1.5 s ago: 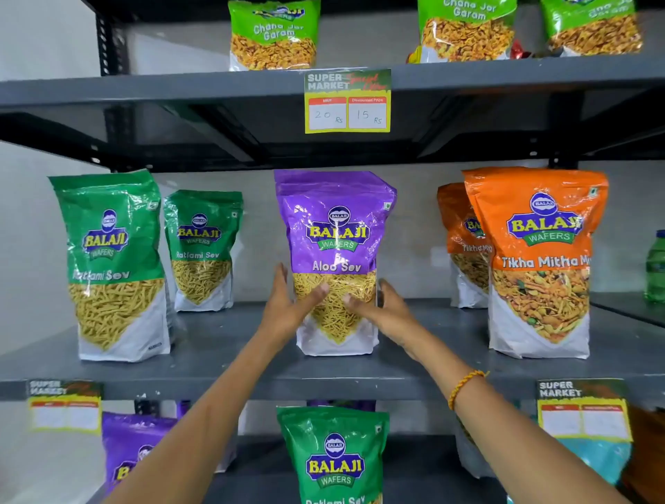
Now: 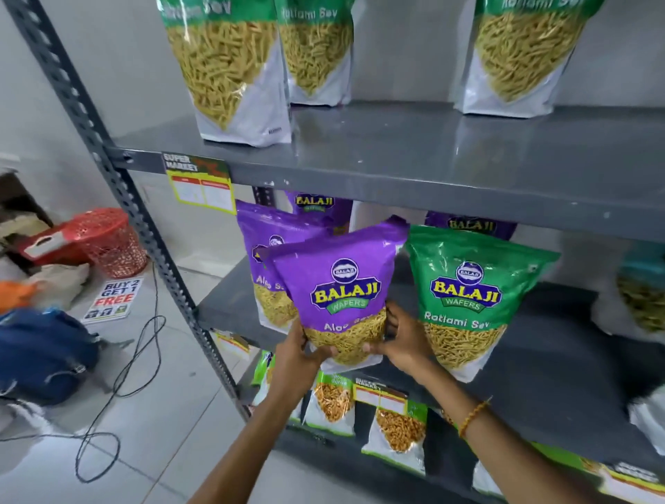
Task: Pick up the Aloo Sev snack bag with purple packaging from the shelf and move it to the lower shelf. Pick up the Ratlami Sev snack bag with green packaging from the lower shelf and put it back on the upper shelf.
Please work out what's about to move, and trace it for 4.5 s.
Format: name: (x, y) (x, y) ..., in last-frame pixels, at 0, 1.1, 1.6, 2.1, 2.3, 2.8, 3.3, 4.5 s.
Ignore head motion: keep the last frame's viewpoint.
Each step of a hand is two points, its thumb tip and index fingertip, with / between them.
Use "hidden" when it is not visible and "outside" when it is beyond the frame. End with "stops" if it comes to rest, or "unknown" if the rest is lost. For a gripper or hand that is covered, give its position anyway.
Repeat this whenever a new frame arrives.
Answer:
purple Aloo Sev snack bag: (341, 296) (370, 289) (370, 289) (370, 289) (370, 289) (370, 289) (370, 289) (355, 298)
green Ratlami Sev snack bag: (468, 303) (457, 301) (546, 337) outside outside outside outside (545, 70)
left hand: (337, 353)/(320, 315) (431, 348)/(424, 333) (506, 397)/(501, 367) (605, 263)/(572, 187) (564, 99)/(567, 60) (494, 91)/(495, 79) (512, 123)/(500, 116) (352, 324)/(337, 316)
right hand: (361, 350)/(369, 306) (466, 355)/(478, 342) (566, 420)/(583, 391) outside outside (578, 80)/(589, 76) (553, 138)/(568, 119) (400, 313)/(412, 309)

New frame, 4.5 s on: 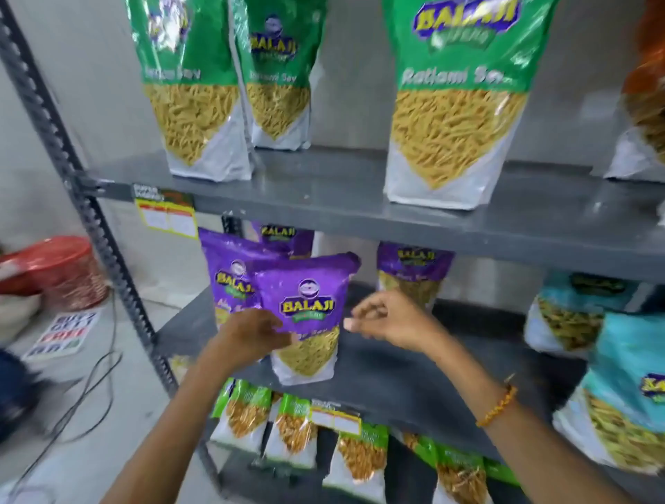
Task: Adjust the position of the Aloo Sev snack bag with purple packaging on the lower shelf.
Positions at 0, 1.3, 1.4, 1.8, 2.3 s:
purple Aloo Sev snack bag: (306, 317) (404, 319) (404, 320) (400, 331) (402, 331)
left hand: (301, 339)/(289, 333) (395, 350)/(376, 327) (398, 354)/(377, 331) (394, 366)/(376, 342) (393, 368)/(375, 345)
right hand: (342, 326)/(354, 323) (404, 365)/(418, 345) (403, 366)/(413, 354) (402, 379)/(413, 368) (404, 380)/(414, 372)

